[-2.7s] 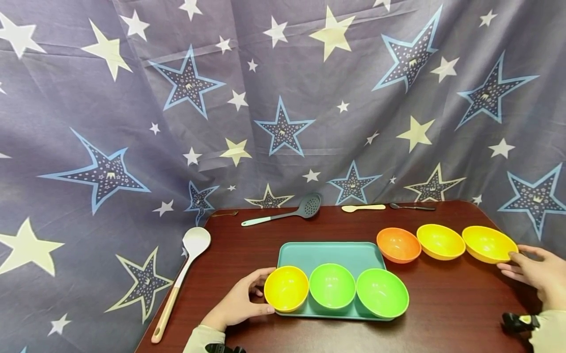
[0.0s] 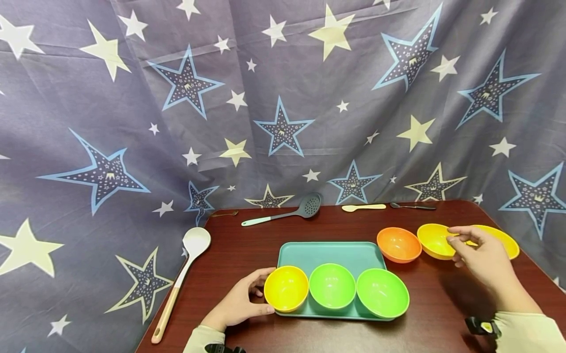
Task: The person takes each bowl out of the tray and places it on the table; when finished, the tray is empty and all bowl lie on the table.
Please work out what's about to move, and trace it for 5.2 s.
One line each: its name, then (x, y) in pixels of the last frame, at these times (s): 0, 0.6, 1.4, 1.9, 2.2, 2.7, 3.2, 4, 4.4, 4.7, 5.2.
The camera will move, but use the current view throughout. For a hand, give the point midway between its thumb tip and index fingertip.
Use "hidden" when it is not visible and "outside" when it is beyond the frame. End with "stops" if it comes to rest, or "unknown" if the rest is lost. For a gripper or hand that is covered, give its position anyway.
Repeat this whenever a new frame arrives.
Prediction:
green plastic bowl: (383, 293) (383, 293) (383, 293) (383, 293) (383, 293) (382, 294) (383, 292) (396, 282) (406, 281) (410, 282) (413, 284)
right hand: (440, 234) (410, 246) (393, 262) (387, 268) (385, 270) (383, 273) (383, 273) (398, 266) (409, 266) (413, 267) (418, 270)

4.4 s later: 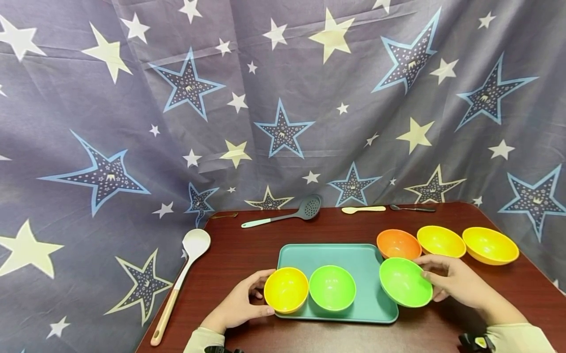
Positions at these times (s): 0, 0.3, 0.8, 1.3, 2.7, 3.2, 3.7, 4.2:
right hand: (409, 267) (413, 268) (418, 271) (421, 272) (422, 272) (425, 260) (402, 239) (365, 242)

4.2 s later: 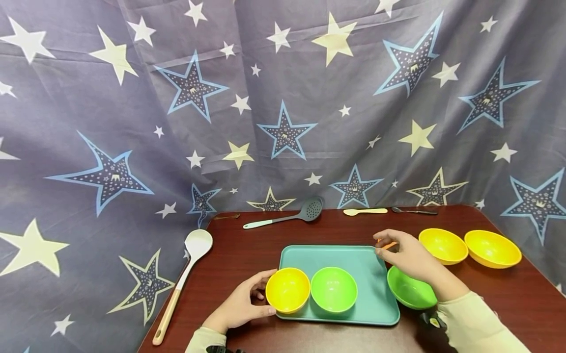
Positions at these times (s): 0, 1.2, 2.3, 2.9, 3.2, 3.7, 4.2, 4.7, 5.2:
green plastic bowl: (334, 290) (334, 290) (334, 290) (334, 290) (334, 290) (336, 286) (343, 273) (354, 269) (368, 265)
right hand: (367, 244) (341, 264) (335, 274) (336, 273) (336, 273) (338, 269) (346, 258) (359, 254) (372, 252)

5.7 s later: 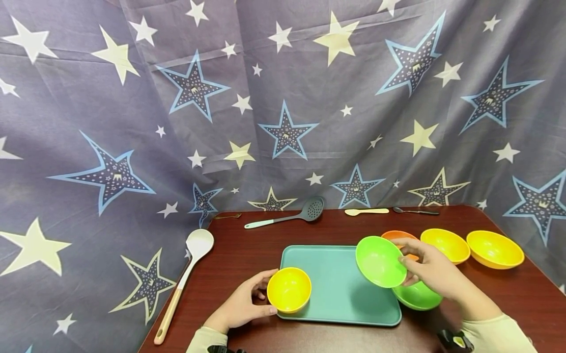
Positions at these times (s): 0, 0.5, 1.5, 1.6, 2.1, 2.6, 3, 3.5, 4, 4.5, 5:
green plastic bowl: (381, 262) (399, 258) (435, 260) (437, 261) (449, 265) (466, 275) (471, 279) (470, 282) stops
right hand: (386, 248) (405, 246) (440, 252) (442, 253) (456, 257) (473, 265) (481, 270) (480, 273) (476, 275) (480, 276) (481, 277)

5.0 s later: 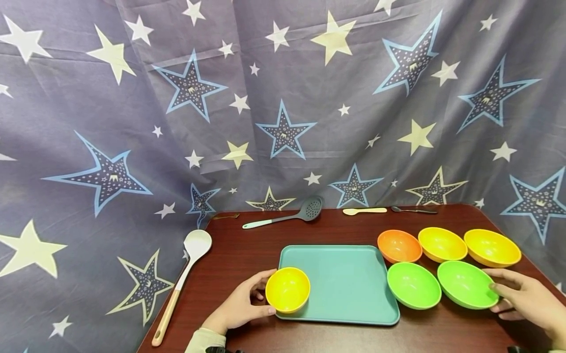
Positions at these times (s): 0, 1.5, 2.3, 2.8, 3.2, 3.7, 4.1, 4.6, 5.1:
left hand: (271, 286) (269, 290) (269, 298) stops
right hand: (479, 275) (489, 260) (428, 237) (386, 235) (358, 238) (338, 248) (324, 255) (312, 262) (301, 269)

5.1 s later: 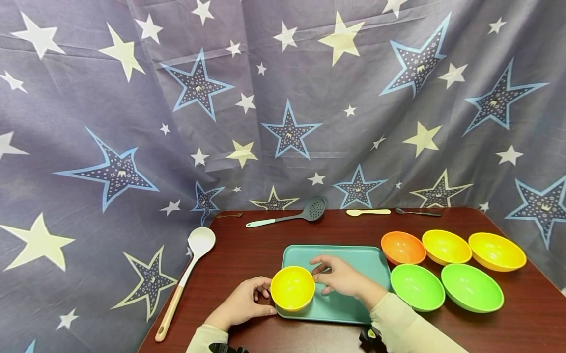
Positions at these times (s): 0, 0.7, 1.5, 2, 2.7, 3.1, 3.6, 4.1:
yellow plastic bowl: (293, 288) (292, 288) (296, 283) (308, 267) (352, 252) (387, 248) (423, 247) (461, 249)
right hand: (305, 269) (299, 271) (301, 269) (313, 252) (357, 239) (393, 236) (430, 237) (468, 243)

